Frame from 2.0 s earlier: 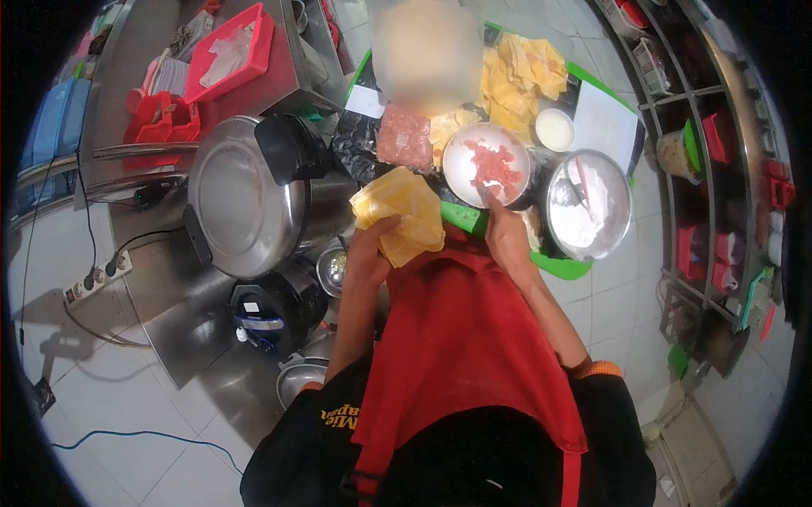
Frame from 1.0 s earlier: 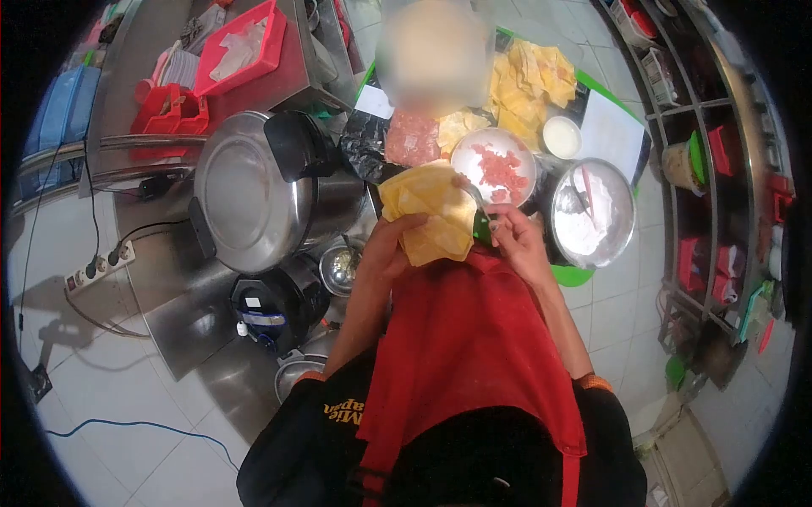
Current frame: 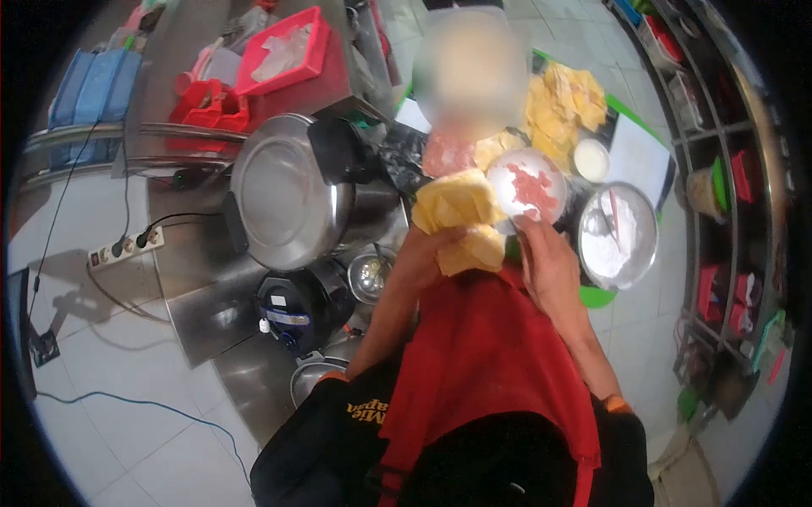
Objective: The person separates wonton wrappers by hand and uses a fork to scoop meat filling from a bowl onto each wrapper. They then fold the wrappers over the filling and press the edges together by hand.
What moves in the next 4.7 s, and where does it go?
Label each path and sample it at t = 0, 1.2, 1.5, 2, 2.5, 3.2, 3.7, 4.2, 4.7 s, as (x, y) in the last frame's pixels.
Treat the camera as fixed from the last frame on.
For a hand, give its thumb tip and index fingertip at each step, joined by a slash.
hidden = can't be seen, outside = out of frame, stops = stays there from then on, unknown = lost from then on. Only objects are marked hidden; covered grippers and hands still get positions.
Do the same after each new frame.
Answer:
stack of yellow wonton wrappers: (461, 218) (473, 231) (469, 223) (467, 212) (447, 215) (502, 207) (491, 191) (475, 190) (433, 210)
metal fork: (518, 226) (529, 230) (510, 219) (490, 235) (513, 199) hidden hidden (539, 208) (539, 208)
single folded wonton wrapper: hidden hidden hidden hidden hidden hidden (504, 209) (485, 194) (563, 75)
left hand: (464, 230)/(462, 197) (477, 241)/(476, 206) (480, 232)/(474, 200) (474, 220)/(470, 196) (448, 216)/(443, 194) (510, 212)/(503, 186) (491, 208)/(491, 190) (445, 182)/(477, 170) (394, 208)/(418, 188)
right hand: (528, 239)/(522, 220) (506, 230)/(527, 217) (507, 230)/(516, 216) (499, 242)/(498, 220) (526, 220)/(525, 199) (521, 218)/(526, 192) (508, 222)/(526, 191) (498, 214)/(499, 200) (567, 85)/(577, 76)

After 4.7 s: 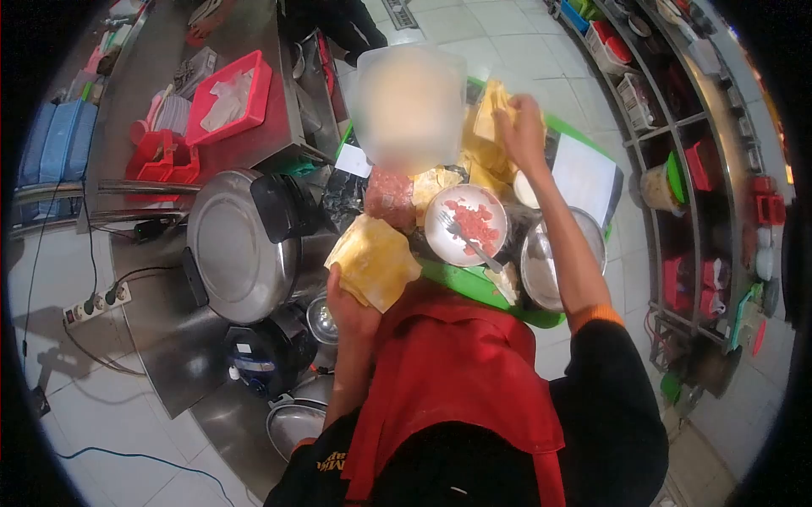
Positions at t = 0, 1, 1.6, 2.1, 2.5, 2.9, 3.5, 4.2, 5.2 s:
stack of yellow wonton wrappers: (373, 260) (430, 255) (534, 226) (583, 166) (584, 172) stops
clear plastic meat bag: (390, 196) (390, 196) (390, 196) (387, 195) (391, 193) (395, 193) (393, 195) (385, 229) (374, 244)
left hand: (333, 265)/(355, 242) (413, 258)/(419, 246) (397, 217)/(391, 200) (378, 206)/(377, 206) (377, 207)/(370, 198) (391, 172)/(377, 154) (394, 154)/(389, 148) (374, 214)/(373, 219) (371, 239)/(376, 236)
right hand: (499, 118)/(509, 107) (442, 262)/(437, 243) (549, 231)/(549, 209) (590, 186)/(594, 184) (608, 193)/(617, 185) (495, 258)/(492, 250) (463, 268)/(474, 251) (393, 244)/(404, 222) (386, 255)/(393, 250)

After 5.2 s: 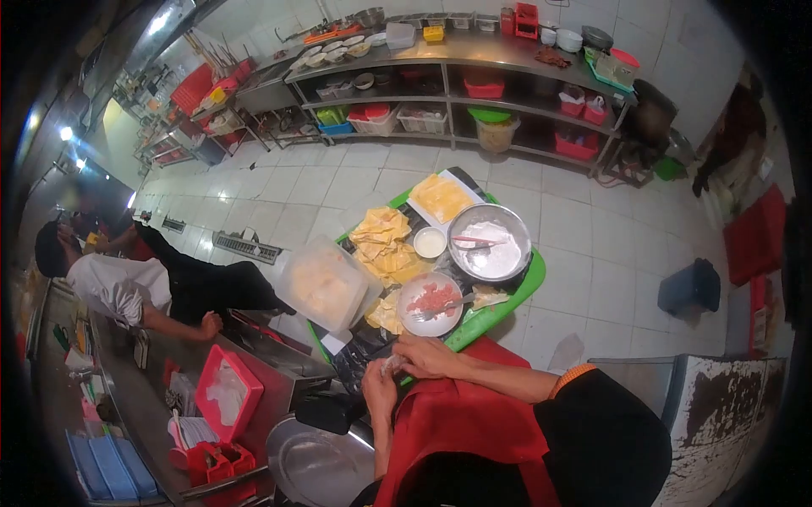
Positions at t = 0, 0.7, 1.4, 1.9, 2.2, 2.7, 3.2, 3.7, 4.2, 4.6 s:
clear plastic meat bag: (393, 366) (387, 368) (387, 369) (390, 369) (393, 367) (395, 359) (384, 365) (370, 360) (352, 367) (397, 336)
block of pink minced meat: hidden hidden hidden hidden hidden (392, 371) (388, 366) (373, 364) (360, 358) (403, 343)
left hand: (388, 366)/(389, 363) (388, 370)/(389, 360) (391, 366)/(395, 361) (396, 367)/(394, 370) (400, 370)/(394, 373) (377, 383)/(380, 378) (365, 377)/(367, 370) (355, 370)/(360, 367) (335, 387)/(324, 366) (361, 339)/(355, 317)
right hand: (404, 362)/(403, 355) (397, 363)/(401, 356) (397, 365)/(398, 358) (399, 361)/(399, 356) (401, 354)/(401, 348) (411, 320)/(404, 315) (423, 289)/(422, 288) (402, 340)/(399, 337) (387, 372)/(368, 349) (426, 352)/(413, 329)

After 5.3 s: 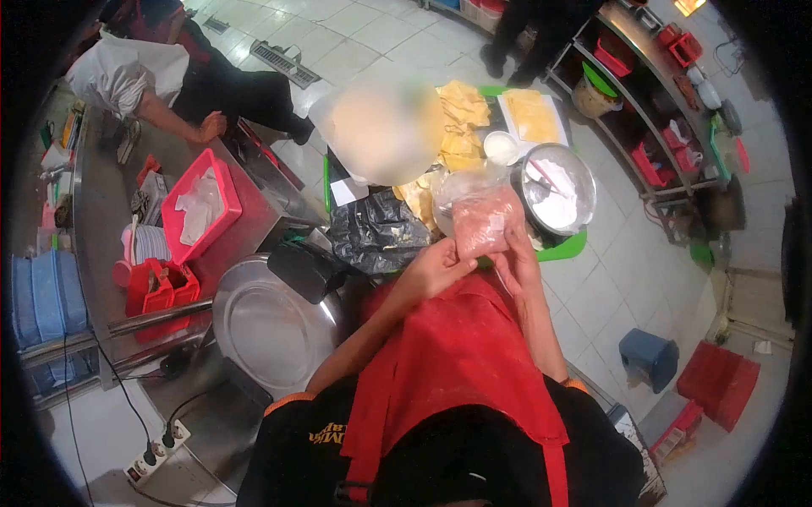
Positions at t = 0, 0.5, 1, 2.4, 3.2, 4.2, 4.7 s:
clear plastic meat bag: (480, 215) (475, 217) (476, 208) (473, 197) (485, 190) (375, 225) (395, 223)
block of pink minced meat: (485, 222) (477, 220) (477, 208) (473, 202) (484, 200) (458, 191) (458, 191)
left hand: (468, 258)/(472, 255) (457, 238)/(449, 244) (456, 218)/(451, 230) (454, 195)/(446, 197) (468, 174)/(458, 181) (335, 211)/(335, 220) (398, 222)/(386, 214)
right hand: (510, 230)/(504, 208) (494, 219)/(490, 212) (502, 210)/(502, 217) (501, 183)/(497, 175) (513, 166)/(516, 160) (496, 254)/(497, 248) (502, 244)/(503, 233)

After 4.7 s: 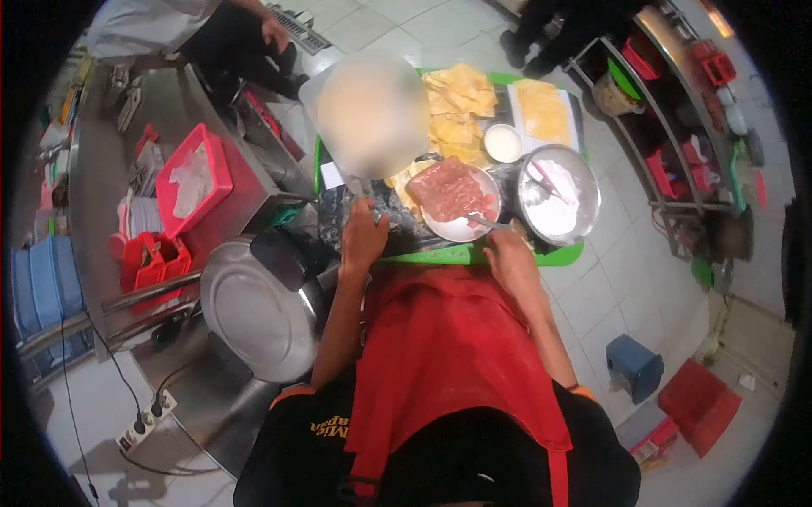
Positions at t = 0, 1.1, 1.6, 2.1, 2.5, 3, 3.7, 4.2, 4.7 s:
metal fork: (487, 222) (436, 169) (476, 213) (469, 197) (468, 193) (467, 193) (461, 230) (465, 218) (477, 214)
clear plastic meat bag: (381, 213) (363, 215) stops
block of pink minced meat: (447, 190) (427, 194) (451, 198) (449, 198) (452, 196) (449, 201) (450, 203) (452, 202) (445, 209)
left hand: (382, 215)/(370, 205) (429, 218)/(424, 209) stops
right hand: (487, 250)/(490, 239) (470, 189)/(455, 169) (499, 233)/(490, 217) (486, 216)/(484, 205) (479, 206)/(483, 204) (479, 204)/(484, 203) (479, 240)/(477, 237) (483, 227)/(480, 225) (492, 214)/(492, 208)

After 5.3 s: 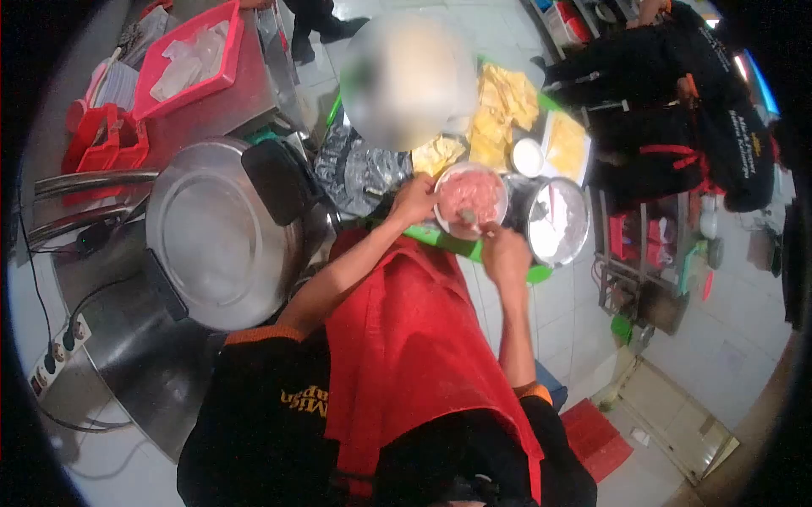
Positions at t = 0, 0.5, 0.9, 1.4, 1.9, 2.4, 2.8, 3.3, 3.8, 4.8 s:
metal fork: (473, 222) (480, 226) (464, 213) (469, 222) (475, 227) (481, 254) stops
left hand: (438, 196)/(434, 187) (441, 198)/(435, 189) (437, 197)/(436, 188) (437, 196)/(436, 187) (428, 194)/(430, 188) (403, 193)/(408, 190) (384, 218)/(385, 214) (447, 217)/(420, 213) (419, 226)/(422, 225) (409, 235)/(415, 236)
right hand: (489, 233)/(487, 230) (492, 233)/(491, 230) (480, 234)/(475, 220) (487, 240)/(484, 235) (491, 247)/(490, 237) (584, 169)/(588, 153) (576, 147)/(576, 126) (579, 136)/(575, 129) (578, 140)/(576, 121) (579, 143)/(578, 134)

